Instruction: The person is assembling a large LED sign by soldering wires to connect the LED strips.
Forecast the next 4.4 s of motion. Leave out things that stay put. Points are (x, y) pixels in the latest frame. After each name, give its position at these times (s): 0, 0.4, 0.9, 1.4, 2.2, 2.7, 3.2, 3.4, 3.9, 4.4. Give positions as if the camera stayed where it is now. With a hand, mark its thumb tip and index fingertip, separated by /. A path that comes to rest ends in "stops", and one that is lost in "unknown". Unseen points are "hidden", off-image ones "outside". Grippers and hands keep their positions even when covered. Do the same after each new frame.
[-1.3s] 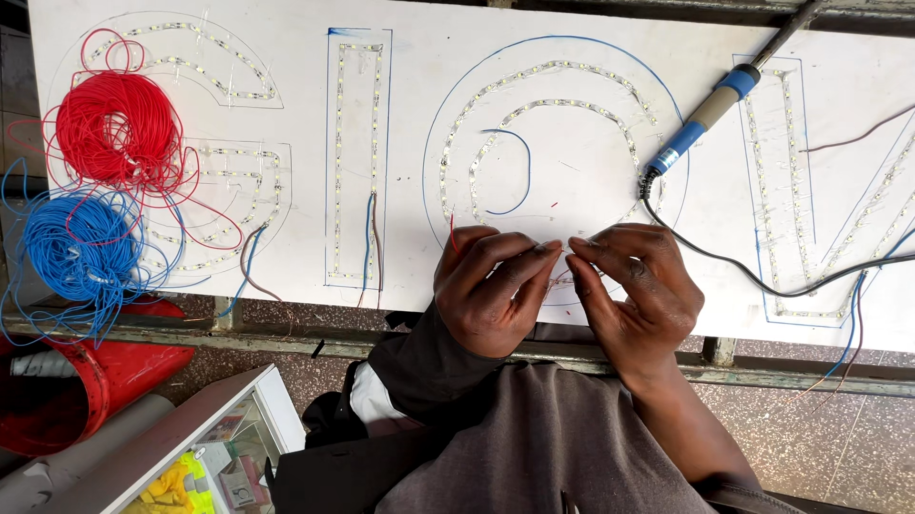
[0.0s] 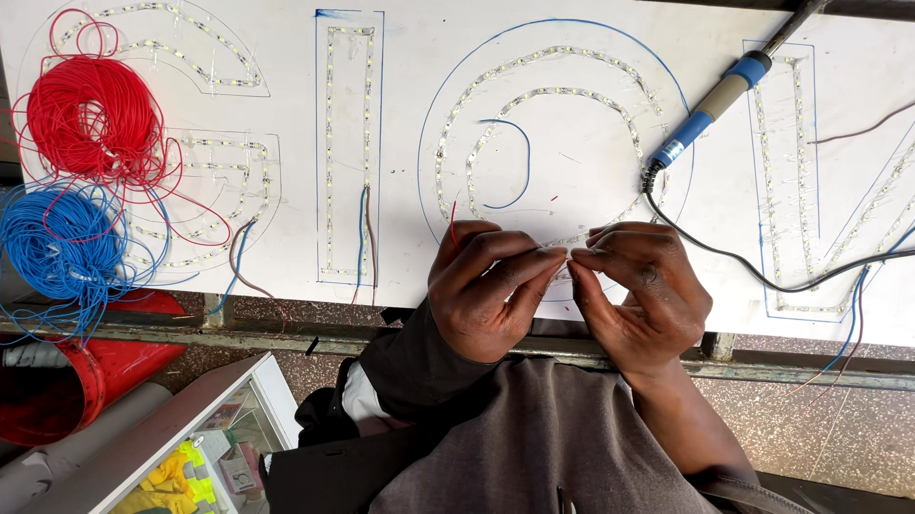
short red wire: (455, 226) (456, 226) (455, 234) (459, 239) (461, 242) (570, 273) (570, 275) (572, 275) (507, 223) (556, 269)
left hand: (554, 253)/(563, 249) (557, 256)/(567, 255) (556, 265)/(566, 262) (560, 269)/(567, 268) (561, 269)/(567, 270) (558, 265)/(566, 267) (558, 269)/(564, 271) (558, 271)/(562, 271) (556, 285)/(567, 281) (563, 331)/(564, 314)
right hand: (571, 253)/(580, 254) (573, 258)/(581, 261) (570, 274)/(591, 261) (578, 275)/(587, 274) (583, 278)/(591, 279) (572, 278)/(587, 275) (579, 274)/(587, 274) (584, 275)/(590, 274) (617, 275)/(610, 263) (566, 243)/(573, 203)

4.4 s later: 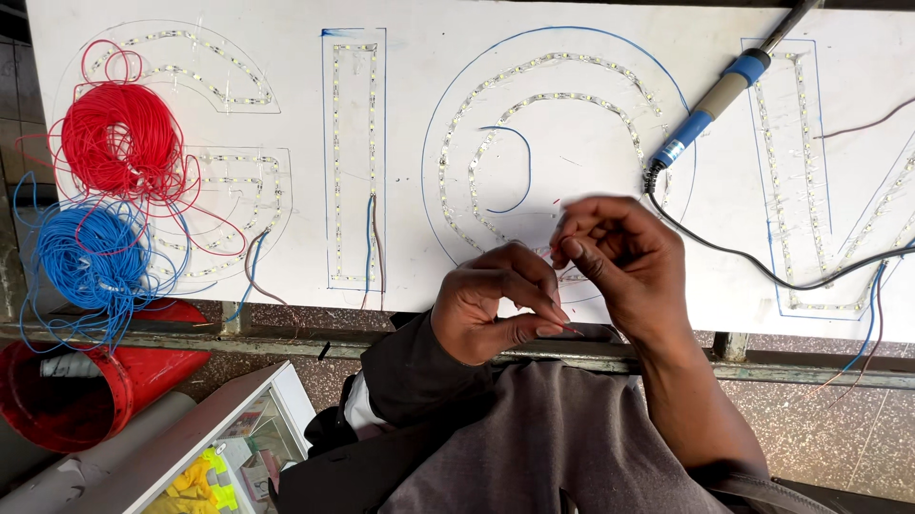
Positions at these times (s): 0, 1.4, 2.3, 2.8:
short red wire: (555, 268) (542, 270) (540, 287) (539, 297)
left hand: (562, 329)/(562, 312) (552, 270)/(550, 266) (525, 306)/(526, 286) (544, 302)/(547, 292)
right hand: (566, 243)/(572, 204) (559, 260)/(564, 263) (661, 223)/(667, 233) (563, 295)/(562, 281)

